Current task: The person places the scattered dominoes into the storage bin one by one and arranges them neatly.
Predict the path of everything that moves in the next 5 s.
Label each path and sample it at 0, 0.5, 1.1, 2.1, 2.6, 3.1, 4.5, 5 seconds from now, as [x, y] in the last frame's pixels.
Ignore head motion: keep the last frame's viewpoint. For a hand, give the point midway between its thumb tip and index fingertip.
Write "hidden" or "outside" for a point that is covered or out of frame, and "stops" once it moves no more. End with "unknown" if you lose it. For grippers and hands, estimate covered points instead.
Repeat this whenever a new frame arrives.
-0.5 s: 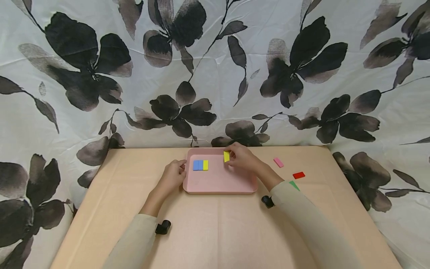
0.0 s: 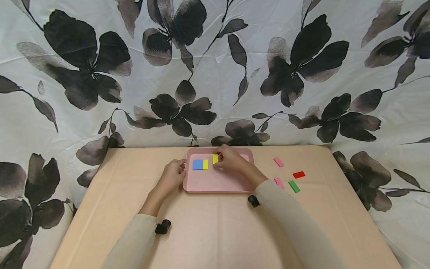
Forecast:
yellow domino: [215, 159] [212, 162] [211, 164] [209, 169] stops
right hand: [213, 161] [209, 164] [208, 165] [206, 171] [206, 171] [207, 170] [261, 172] [275, 182]

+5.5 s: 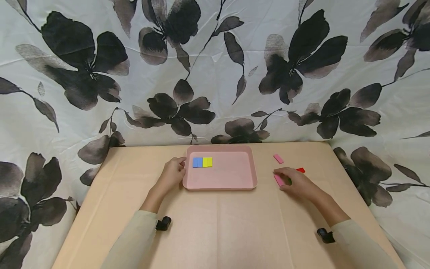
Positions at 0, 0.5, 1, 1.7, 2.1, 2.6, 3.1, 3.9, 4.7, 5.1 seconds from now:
pink domino: [279, 180] [279, 180] [278, 180] [270, 170] [260, 163] [244, 159] [233, 158] [219, 160] [216, 163] [216, 163]
right hand: [276, 181] [277, 182] [276, 181] [268, 170] [257, 164] [242, 161] [231, 159] [216, 162] [213, 164] [213, 164]

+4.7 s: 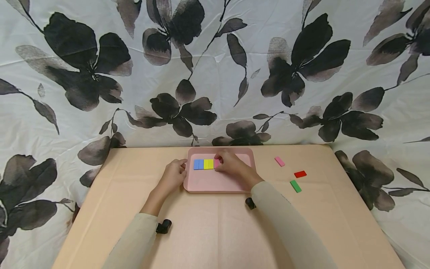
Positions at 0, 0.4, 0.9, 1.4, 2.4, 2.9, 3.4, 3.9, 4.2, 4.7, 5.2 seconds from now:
right hand: [213, 165] [213, 165] [213, 166] [213, 166] [219, 165] [229, 165] [250, 158] [272, 160] [279, 162] stops

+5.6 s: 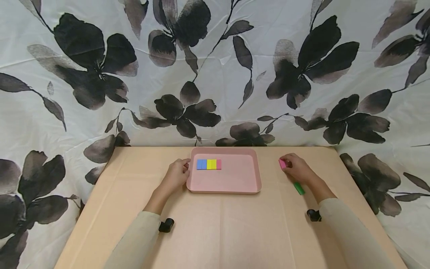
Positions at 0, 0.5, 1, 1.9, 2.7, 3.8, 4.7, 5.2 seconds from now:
pink domino: [282, 164] [283, 164] [283, 165] [271, 163] [249, 159] [227, 160] [224, 163] [224, 163]
right hand: [281, 164] [282, 164] [282, 165] [269, 165] [247, 161] [223, 162] [221, 165] [221, 165]

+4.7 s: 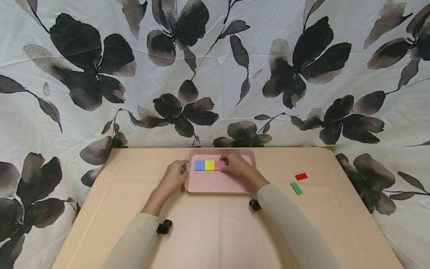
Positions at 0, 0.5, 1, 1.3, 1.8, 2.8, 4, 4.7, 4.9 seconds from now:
right hand: [219, 167] [219, 167] [218, 167] [218, 167] [220, 165] [255, 161] [295, 183] stops

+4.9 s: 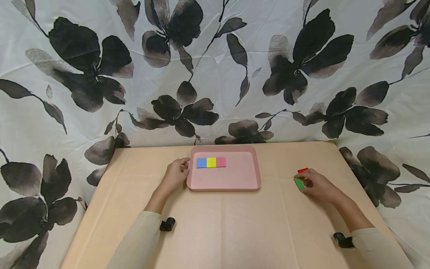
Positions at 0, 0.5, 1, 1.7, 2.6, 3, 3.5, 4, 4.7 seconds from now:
green domino: [299, 183] [293, 180] [283, 176] [264, 167] [236, 163] [230, 163] [228, 164] stops
right hand: [298, 186] [292, 181] [283, 178] [264, 168] [236, 165] [230, 164] [227, 166] stops

